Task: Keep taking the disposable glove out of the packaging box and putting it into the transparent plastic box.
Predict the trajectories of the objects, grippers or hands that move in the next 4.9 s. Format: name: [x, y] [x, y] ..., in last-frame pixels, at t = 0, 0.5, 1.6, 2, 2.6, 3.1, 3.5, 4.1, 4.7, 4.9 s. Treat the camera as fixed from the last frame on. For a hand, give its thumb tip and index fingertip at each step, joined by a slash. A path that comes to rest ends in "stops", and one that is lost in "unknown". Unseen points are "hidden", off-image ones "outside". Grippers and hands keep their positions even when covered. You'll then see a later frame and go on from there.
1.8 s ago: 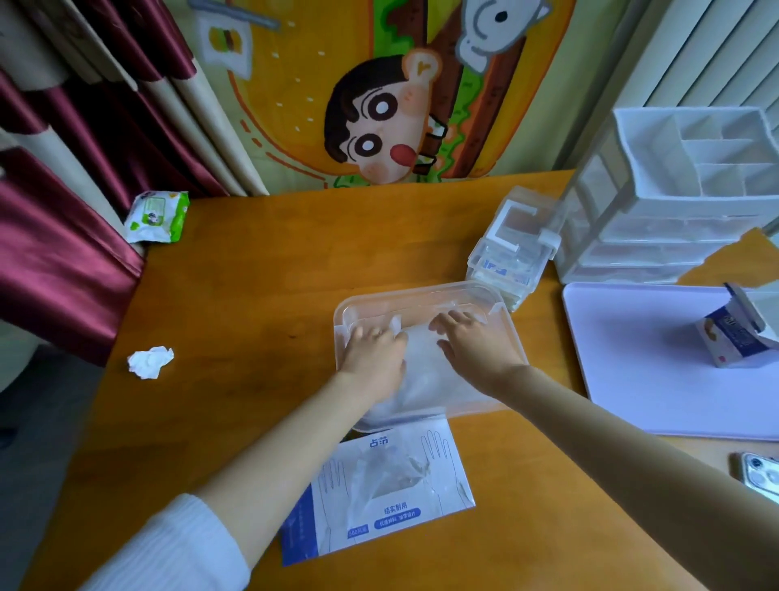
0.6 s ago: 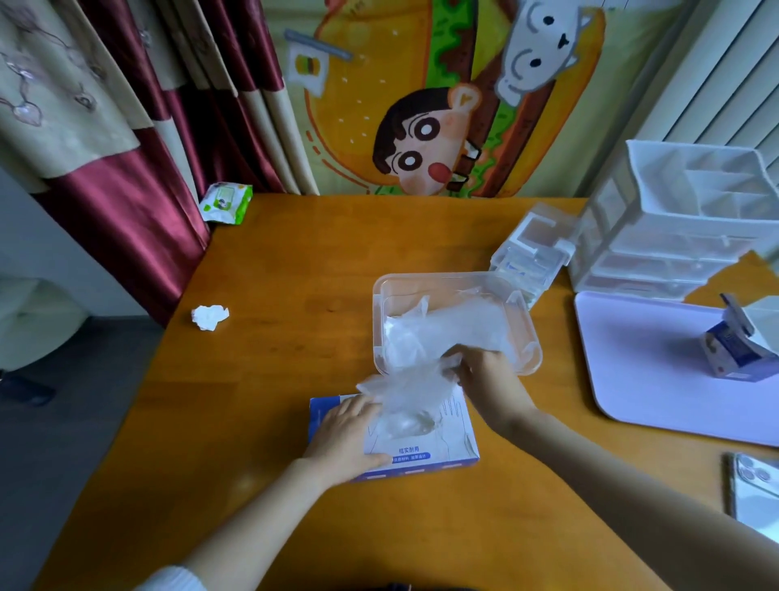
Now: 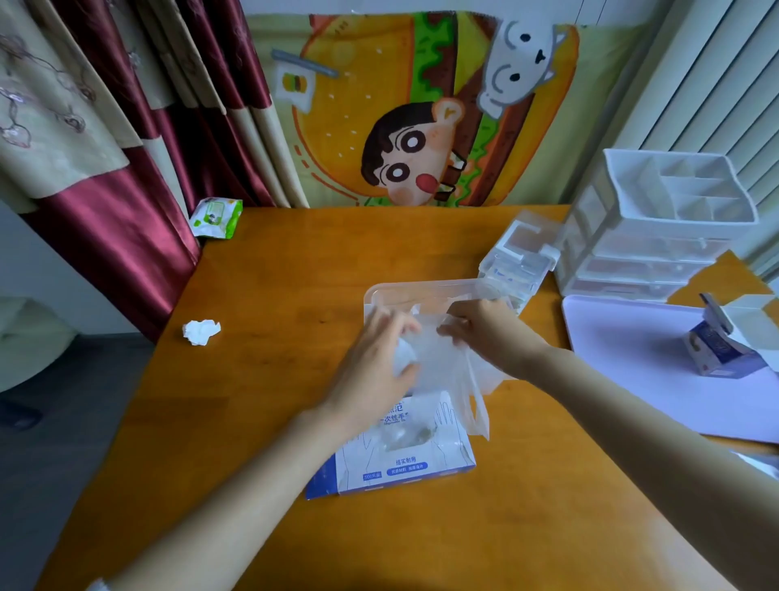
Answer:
clear disposable glove: [444, 366] [430, 350] [435, 259] [441, 332] [436, 350] [437, 350] [451, 326] hidden hidden hidden
left hand: [419, 362]/[421, 330] [405, 308]/[410, 320] [397, 299]/[400, 302] [392, 347]/[401, 349] [402, 376]/[412, 342] [406, 359]/[406, 335] [391, 353]/[402, 334] [389, 464]/[383, 406] [391, 455]/[385, 404] [391, 455]/[383, 406]
right hand: [440, 323]/[452, 338] [464, 330]/[458, 300] [469, 289]/[456, 294] [449, 368]/[432, 358] [454, 373]/[447, 329] [458, 349]/[453, 323] [423, 347]/[414, 337] [414, 431]/[407, 425] [411, 409]/[412, 407] [406, 408]/[411, 390]

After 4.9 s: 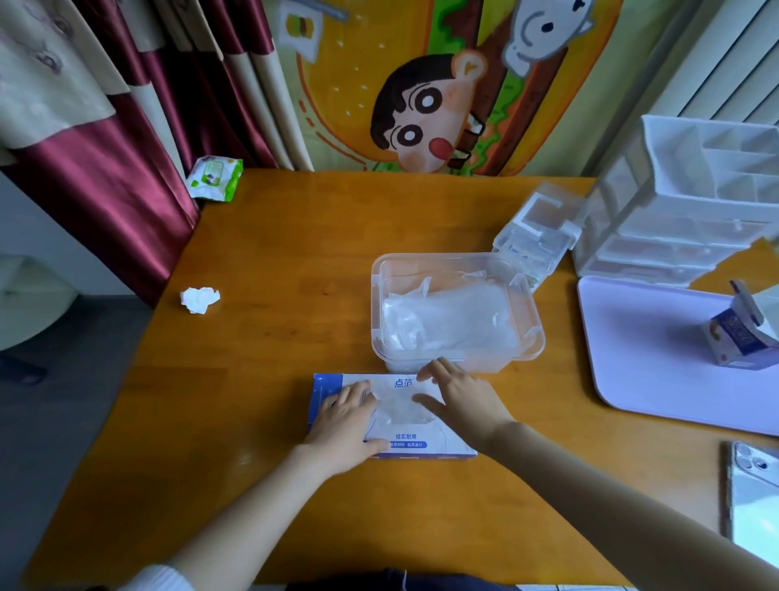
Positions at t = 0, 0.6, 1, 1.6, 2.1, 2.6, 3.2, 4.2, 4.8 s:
clear disposable glove: [399, 406] [418, 391] [411, 418] [425, 388] [443, 337] [461, 364] [467, 345] [444, 294] [450, 317]
left hand: [394, 434]/[386, 384] [395, 433]/[389, 380] [404, 427]/[396, 373] [406, 429]/[396, 372] [398, 415]/[396, 379] [454, 328]/[455, 313] [451, 292]/[449, 285] [407, 316]/[413, 319] [412, 341]/[429, 311]
right hand: [411, 389]/[416, 371] [455, 357]/[445, 369] [437, 407]/[422, 399] [466, 359]/[437, 353] [480, 301]/[470, 293] [452, 337]/[452, 336] [473, 299]/[471, 306] [461, 334]/[445, 336] [447, 347]/[440, 309]

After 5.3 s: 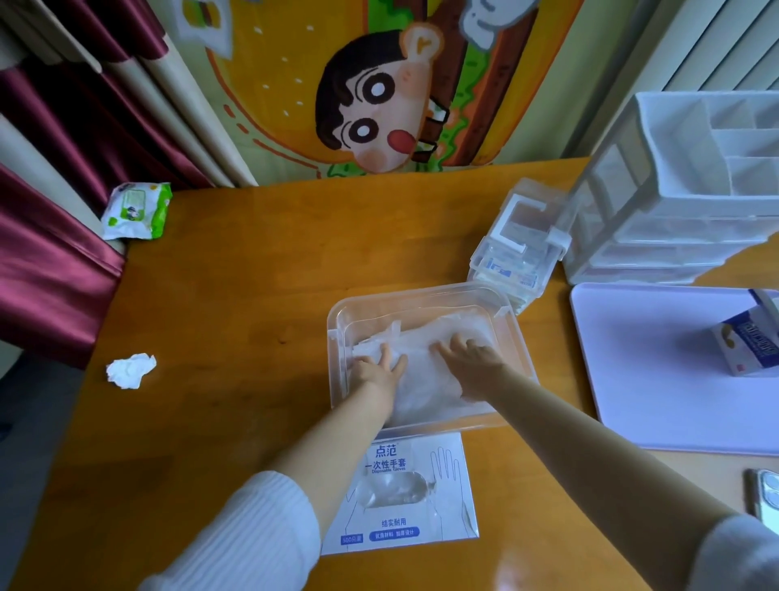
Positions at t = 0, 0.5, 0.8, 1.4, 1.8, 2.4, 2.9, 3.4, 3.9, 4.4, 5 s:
clear disposable glove: [426, 366] [446, 366] hidden hidden hidden hidden hidden hidden hidden hidden hidden
clear disposable glove: hidden hidden hidden hidden hidden [378, 501] [380, 506] [397, 468] [440, 519] [430, 454] [447, 386]
left hand: [381, 392]/[404, 345] [391, 379]/[404, 354] [358, 483]/[369, 469] [368, 527]/[351, 451] [369, 528]/[355, 450] [370, 530]/[355, 450] [368, 531]/[354, 452] [369, 528]/[353, 452] [432, 494]/[416, 406] [351, 391]/[366, 425] [414, 328]/[419, 343]
right hand: [456, 393]/[433, 335] [410, 395]/[398, 390] [386, 489]/[376, 435] [418, 504]/[383, 485] [387, 488]/[391, 501] [376, 504]/[376, 458] [394, 463]/[387, 461] [446, 396]/[440, 421] [419, 414]/[424, 457] [453, 382]/[444, 397] [463, 344]/[470, 332]

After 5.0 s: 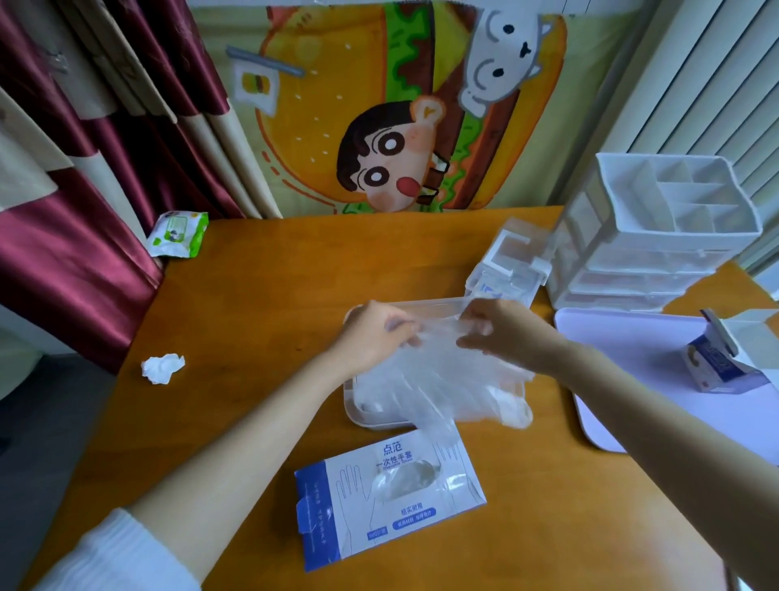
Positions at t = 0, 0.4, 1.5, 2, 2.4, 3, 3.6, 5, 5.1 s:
blue and white glove packaging box: [388, 494] [388, 494] [388, 494] [388, 494] [388, 494] [388, 479] stops
clear disposable glove: [444, 372] [425, 264] [426, 372] [427, 369] [438, 357] hidden hidden hidden hidden
left hand: [418, 322]/[421, 336] [401, 291]/[430, 260] [382, 401]/[406, 363] [385, 391]/[402, 368] [409, 378]/[423, 355] [377, 523]/[373, 441] [375, 523]/[369, 439] [374, 526]/[371, 438] [374, 518]/[375, 439]
right hand: [458, 338]/[464, 329] [492, 274]/[472, 275] [440, 402]/[427, 351] [445, 387]/[442, 352] [422, 383]/[417, 368] [402, 478]/[391, 468] [396, 461]/[390, 459] [412, 462]/[423, 431] [420, 458]/[426, 448]

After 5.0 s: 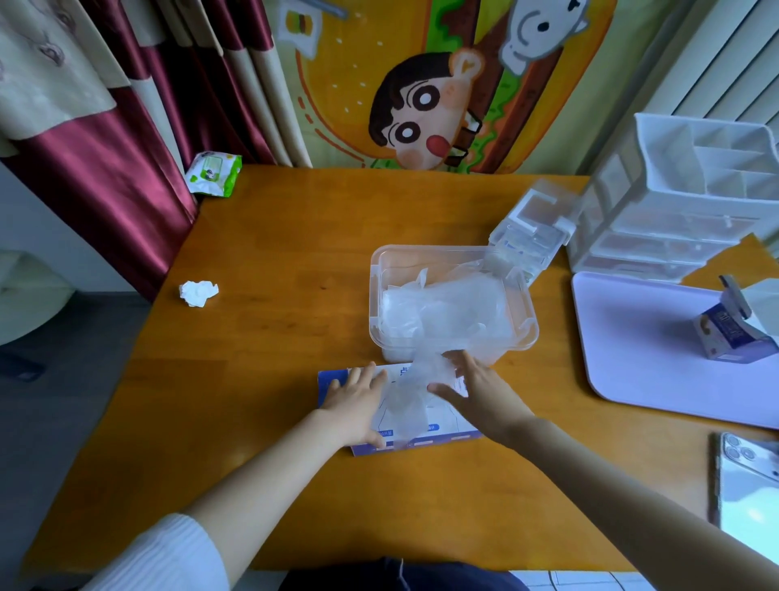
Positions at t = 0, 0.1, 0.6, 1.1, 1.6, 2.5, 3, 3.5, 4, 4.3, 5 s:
clear disposable glove: [411, 392] [410, 399] [403, 363] [462, 316] [451, 325] [479, 254] [455, 265] [450, 299] [439, 318] [441, 315] [458, 289]
left hand: [388, 439]/[389, 367] [389, 433]/[393, 366] [382, 419]/[430, 398] [398, 389]/[412, 393] [426, 298]/[428, 300] [438, 202]/[441, 200] [410, 280]/[416, 285] [405, 277]/[428, 279] [400, 330]/[411, 304] [401, 337]/[416, 296] [404, 331]/[418, 312]
right hand: [429, 382]/[439, 360] [435, 381]/[441, 375] [416, 348]/[410, 365] [486, 264]/[482, 278] [461, 293]/[453, 292] [516, 216]/[505, 200] [484, 299]/[452, 293] [452, 280]/[441, 276] [448, 336]/[447, 289] [461, 339]/[452, 285] [435, 323]/[424, 326]

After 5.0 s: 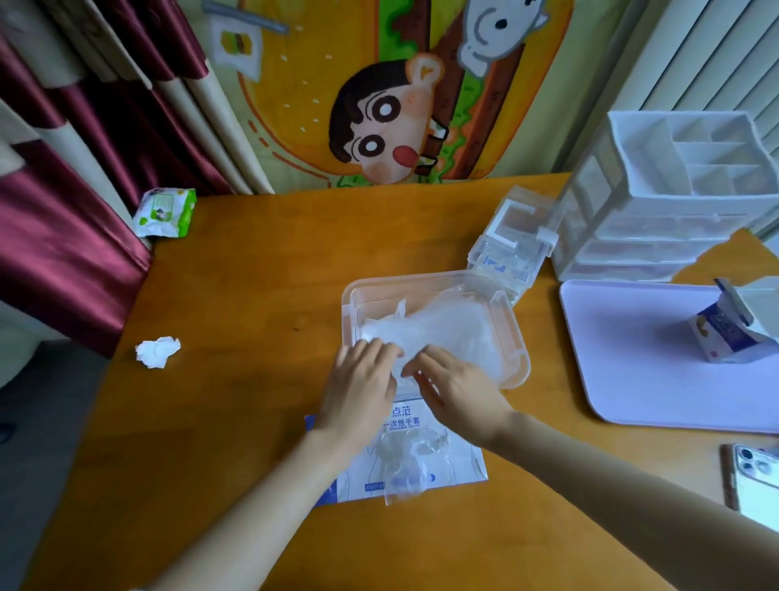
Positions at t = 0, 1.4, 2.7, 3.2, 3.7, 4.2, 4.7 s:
blue and white glove packaging box: [397, 451] [391, 450] [392, 461] [393, 460] [393, 456] [394, 468] [394, 468]
clear disposable glove: [405, 463] [397, 467] [400, 430] [396, 433] [424, 390] [433, 371] [428, 360]
left hand: [385, 381]/[398, 360] [385, 470]/[382, 409] [406, 419]/[377, 404] [393, 475]/[406, 430] [390, 486]/[402, 441] [398, 387]/[382, 365] [402, 343]/[405, 347]
right hand: [416, 373]/[404, 377] [425, 475]/[387, 434] [416, 417]/[430, 432] [416, 409]/[411, 426] [461, 338]/[445, 359] [458, 316]/[447, 323] [434, 368]/[434, 322]

